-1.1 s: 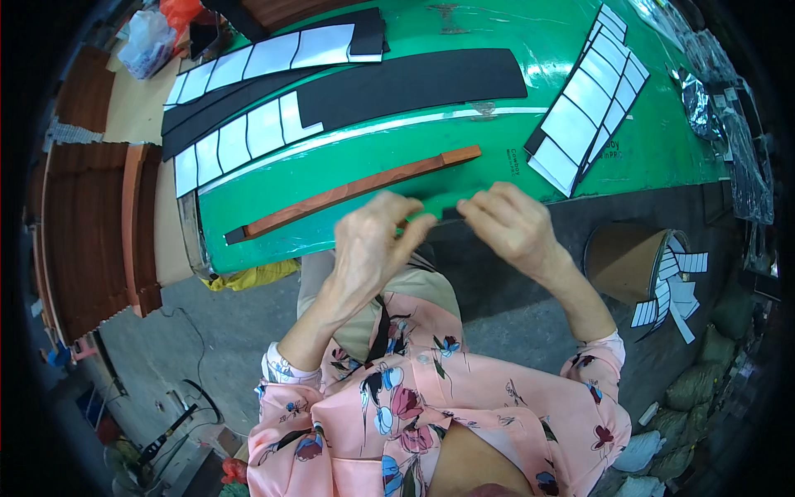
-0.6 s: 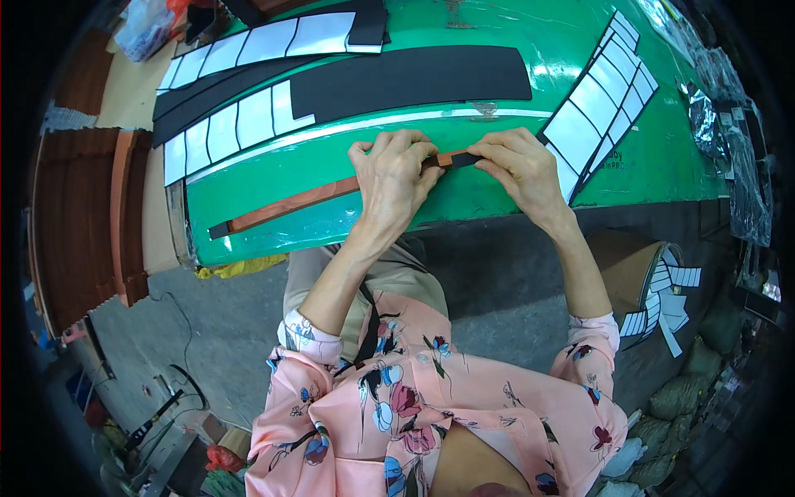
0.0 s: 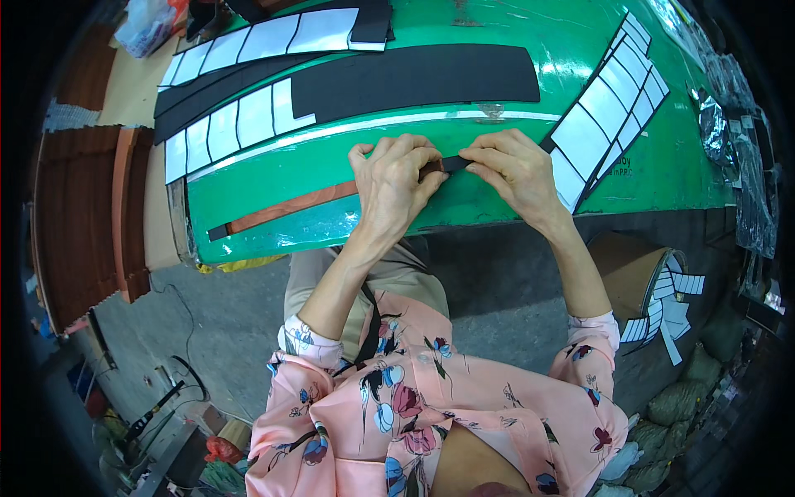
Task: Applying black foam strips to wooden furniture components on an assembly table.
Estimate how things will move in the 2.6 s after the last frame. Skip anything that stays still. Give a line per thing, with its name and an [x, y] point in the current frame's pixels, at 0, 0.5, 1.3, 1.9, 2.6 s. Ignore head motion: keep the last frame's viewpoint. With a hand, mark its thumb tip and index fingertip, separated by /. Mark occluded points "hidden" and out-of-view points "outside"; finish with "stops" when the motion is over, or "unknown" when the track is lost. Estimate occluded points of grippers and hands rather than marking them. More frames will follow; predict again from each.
curved wooden slat: [345, 189] [344, 189] [352, 185] [328, 188] [291, 78]
small black foam piece: [455, 163] [452, 163] [465, 158] [461, 155] [504, 78]
left hand: [438, 175]/[434, 163] [438, 176]/[432, 158] [444, 173]/[449, 162] [431, 169]/[431, 139] [146, 158]/[172, 144]
right hand: [473, 170]/[469, 155] [470, 170]/[467, 154] [483, 171]/[476, 156] [477, 139]/[475, 135] [519, 81]/[516, 66]

